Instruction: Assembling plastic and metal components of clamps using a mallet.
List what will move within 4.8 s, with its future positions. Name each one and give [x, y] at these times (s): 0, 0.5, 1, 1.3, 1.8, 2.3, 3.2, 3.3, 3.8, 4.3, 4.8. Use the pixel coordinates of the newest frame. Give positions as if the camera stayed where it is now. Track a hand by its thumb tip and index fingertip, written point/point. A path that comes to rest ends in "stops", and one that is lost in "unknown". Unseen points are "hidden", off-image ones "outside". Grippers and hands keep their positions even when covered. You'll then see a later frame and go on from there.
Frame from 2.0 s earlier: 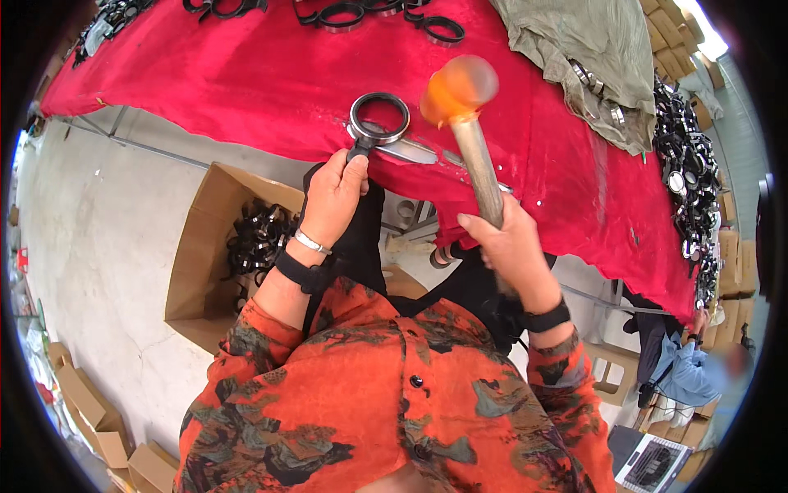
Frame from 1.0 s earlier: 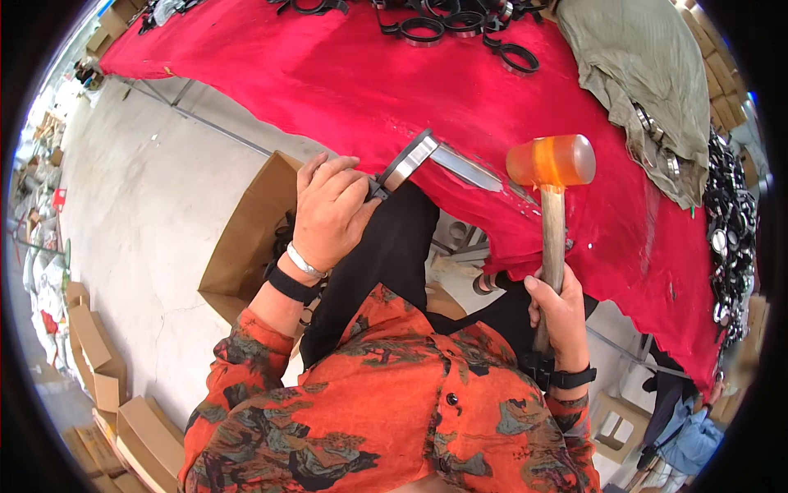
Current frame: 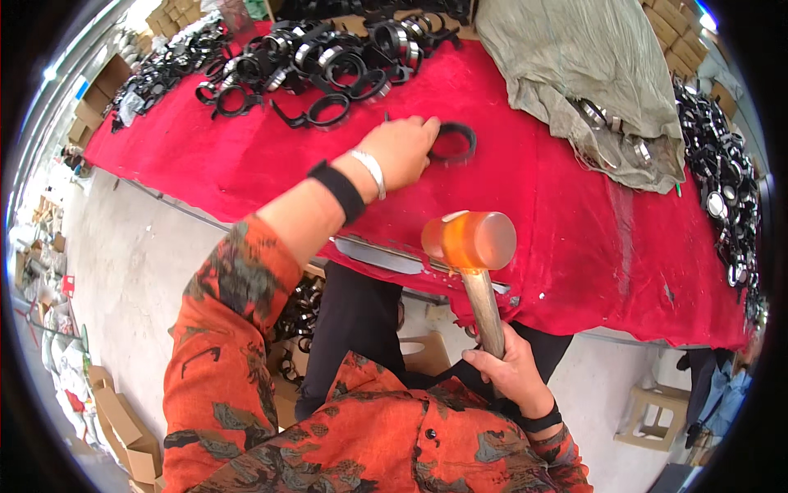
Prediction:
orange-headed mallet with wooden handle: [479, 281] [474, 269] [457, 254] [448, 270] [346, 230] [432, 155] [439, 284] [428, 260] [365, 177] [401, 172] [446, 204]
black clamp with metal ring: [451, 143] [346, 189] [362, 224] [366, 222] [359, 234] [367, 229] [368, 226] [360, 226] [367, 224] stops
left hand: [423, 159]/[429, 131] [338, 236]/[337, 224] [350, 263]/[359, 263] [352, 259]/[363, 274] [352, 264]/[359, 281] [350, 265]/[359, 282] [350, 258]/[362, 276] [350, 259]/[361, 277] [357, 262]/[364, 278] stops
right hand: [465, 355]/[474, 332] [471, 355]/[481, 345] [448, 360]/[469, 342] [446, 356]/[466, 341] [382, 321]/[422, 303] [440, 261]/[472, 258] [440, 349]/[465, 335] [437, 347]/[465, 331] [388, 291]/[427, 275] [415, 270]/[451, 256] [453, 283]/[475, 279]

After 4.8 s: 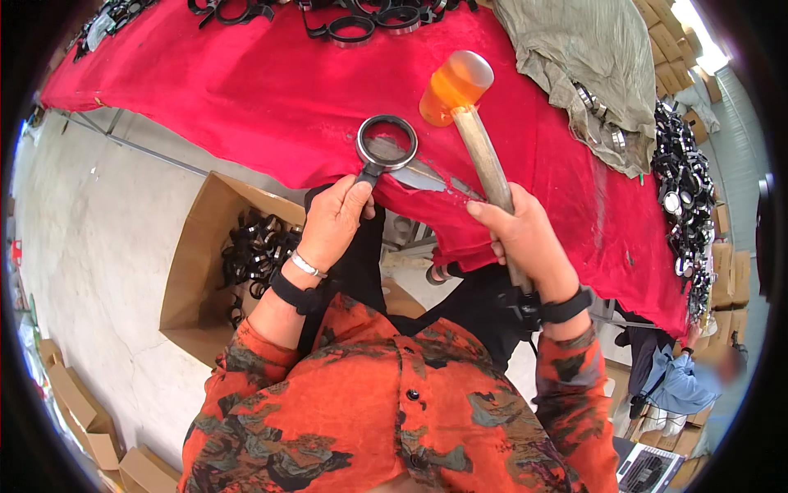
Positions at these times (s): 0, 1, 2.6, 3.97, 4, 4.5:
orange-headed mallet with wooden handle: [473, 133] [384, 162] [473, 191] [408, 116] [432, 96] [483, 116]
black clamp with metal ring: [350, 30] [350, 30] [331, 43] [392, 149] stops
left hand: [366, 183]/[366, 205] [366, 179]/[366, 199] [296, 70]/[296, 48] [377, 182]/[374, 195] [377, 183]/[373, 197] [380, 184]/[372, 202]
right hand: [473, 207]/[487, 208] [428, 239]/[460, 217] [467, 265]/[475, 262] [433, 229]/[462, 221] [442, 217]/[470, 215] [468, 205]/[485, 207]

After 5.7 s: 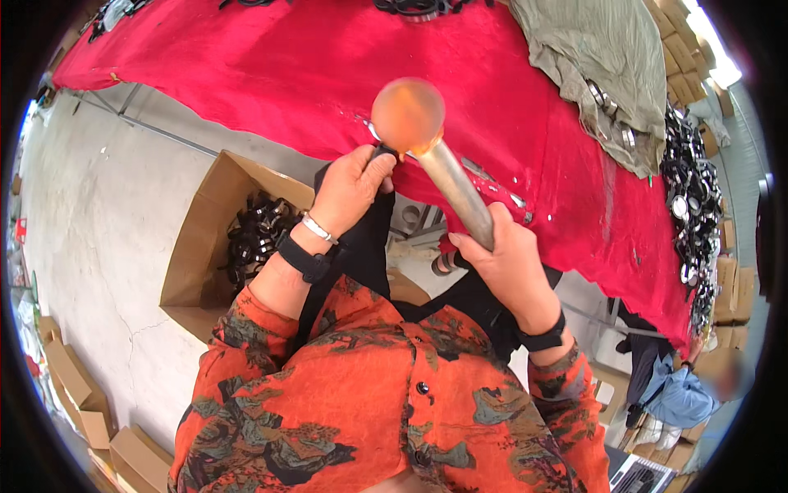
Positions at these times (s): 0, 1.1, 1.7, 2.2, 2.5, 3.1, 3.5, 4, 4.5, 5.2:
orange-headed mallet with wooden handle: [436, 158] [466, 107] [536, 90] [489, 156] [482, 163] [479, 173] [480, 182] [507, 166] [490, 162] [475, 115]
black clamp with metal ring: [383, 143] [405, 126] [397, 123] [266, 210] hidden hidden hidden hidden hidden hidden
black clamp with metal ring: [419, 9] [419, 9] [419, 9] [419, 9] [419, 9] [409, 13] [459, 60] [397, 122] [400, 132] [425, 143]
black clamp with metal ring: outside outside outside outside outside [377, 27] [396, 27] [394, 33] stops
left hand: [391, 156]/[385, 174] [393, 162]/[384, 180] [382, 157]/[379, 175] [235, 220]/[231, 215] [364, 43]/[359, 26] [362, 41]/[369, 32] [403, 77]/[406, 71] [379, 166]/[386, 177] [372, 166]/[374, 184] [401, 181]/[398, 199]
right hand: [461, 232]/[487, 221] [476, 179]/[499, 176] [511, 183]/[523, 185] [482, 228]/[491, 226] [474, 237]/[482, 233] [466, 245]/[474, 237] [469, 260]/[471, 247] [494, 255]/[502, 253] [479, 264]/[500, 251] [485, 183]/[502, 196]

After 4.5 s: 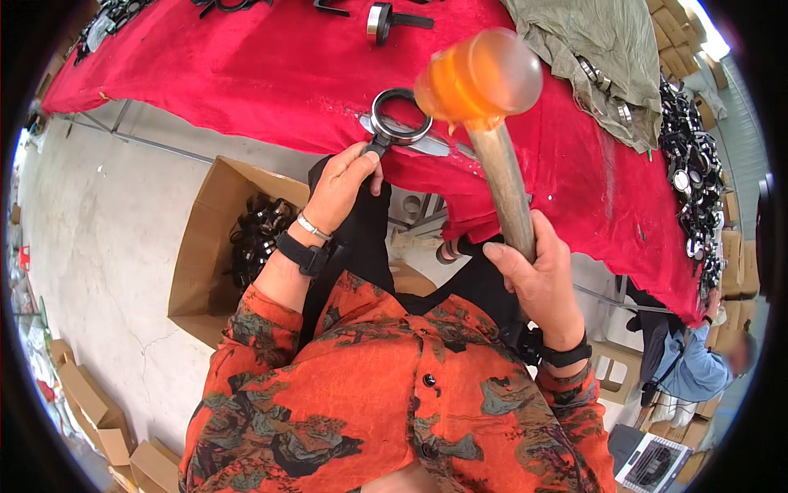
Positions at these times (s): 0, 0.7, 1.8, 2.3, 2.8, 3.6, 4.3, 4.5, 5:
orange-headed mallet with wooden handle: [492, 144] [474, 97] [506, 168] [458, 128] [497, 56] [508, 111] [514, 163] [505, 158] [514, 168]
black clamp with metal ring: [399, 118] [425, 128] [425, 122] [414, 125] [421, 125] [428, 121] hidden hidden hidden
black clamp with metal ring: [384, 23] [384, 23] [384, 23] [384, 23] [384, 23] [384, 23] [384, 23] [384, 23] [455, 61]
left hand: [373, 154]/[376, 173] [403, 168]/[401, 187] [405, 163]/[404, 182] [403, 160]/[401, 176] [403, 167]/[397, 184] [400, 165]/[399, 182] [289, 121]/[285, 125] outside [431, 65]/[417, 58]
right hand: [487, 248]/[507, 234] [489, 165]/[506, 179] [482, 243]/[487, 242] [474, 217]/[505, 204] [484, 157]/[502, 163] [510, 187]/[527, 188] [503, 230]/[508, 231] [494, 231]/[499, 230] [497, 234]/[504, 230]

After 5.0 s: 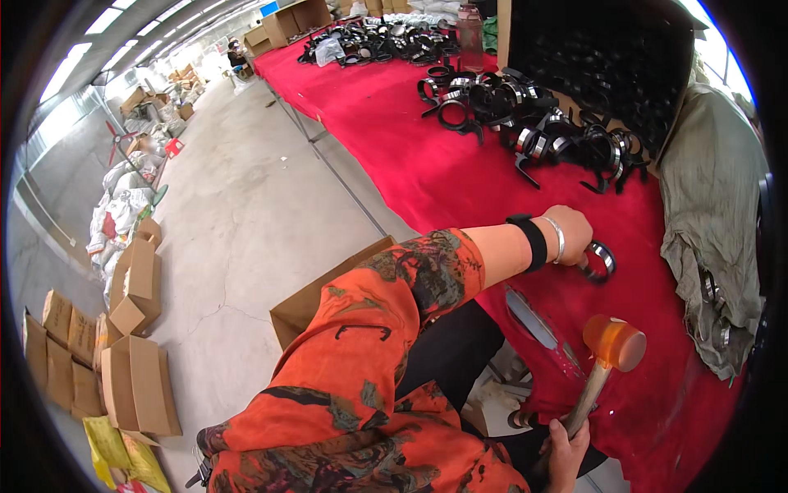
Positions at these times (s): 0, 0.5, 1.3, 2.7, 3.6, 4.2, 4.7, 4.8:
orange-headed mallet with wooden handle: [600, 372] [599, 368] [600, 364] [591, 346] [637, 276] [603, 334] [590, 365] [566, 362]
black clamp with metal ring: [597, 260] [580, 220] [533, 287] [540, 300] [541, 302] [538, 300] stops
left hand: [577, 260]/[569, 248] [561, 254]/[561, 246] [510, 313]/[506, 323] [512, 321]/[511, 333] [511, 324]/[510, 334] [511, 321]/[510, 332] [507, 318]/[508, 328] [515, 322]/[516, 332]
right hand: [554, 421]/[563, 420] [557, 419]/[565, 413] [557, 418]/[567, 407] [541, 423]/[559, 414] [589, 350]/[597, 363] [574, 387]/[573, 399] [533, 418]/[551, 418] [537, 413]/[559, 413]

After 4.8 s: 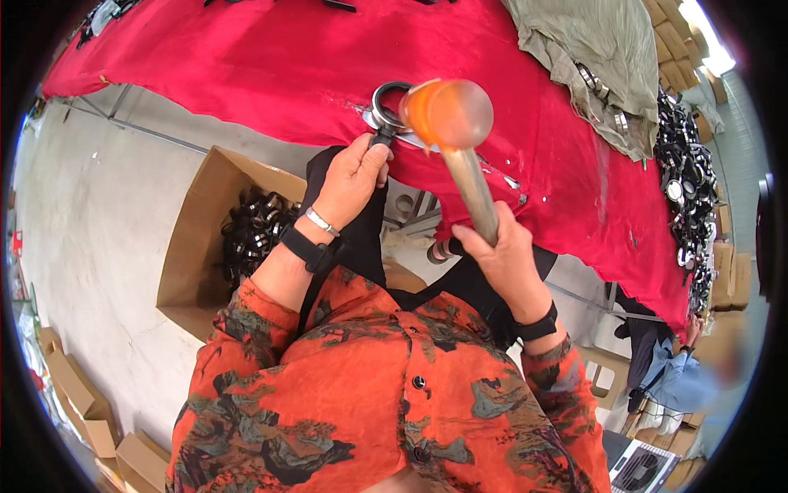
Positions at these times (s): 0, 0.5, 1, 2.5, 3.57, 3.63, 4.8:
orange-headed mallet with wooden handle: [463, 164] [390, 103] [488, 46] [494, 160] [500, 111] [502, 124] [479, 51]
black clamp with metal ring: hidden hidden hidden outside [382, 101] [385, 101] [371, 100]
left hand: [381, 148]/[387, 160] [382, 151]/[381, 163] [378, 152]/[381, 164] [341, 6]/outside [357, 149]/[358, 161] [359, 148]/[363, 160] [358, 147]/[362, 168]
right hand: [464, 231]/[487, 221] [427, 187]/[462, 175] [472, 144]/[491, 149] [481, 228]/[493, 225] [492, 218]/[493, 200] [485, 223]/[491, 205] [477, 138]/[489, 156]

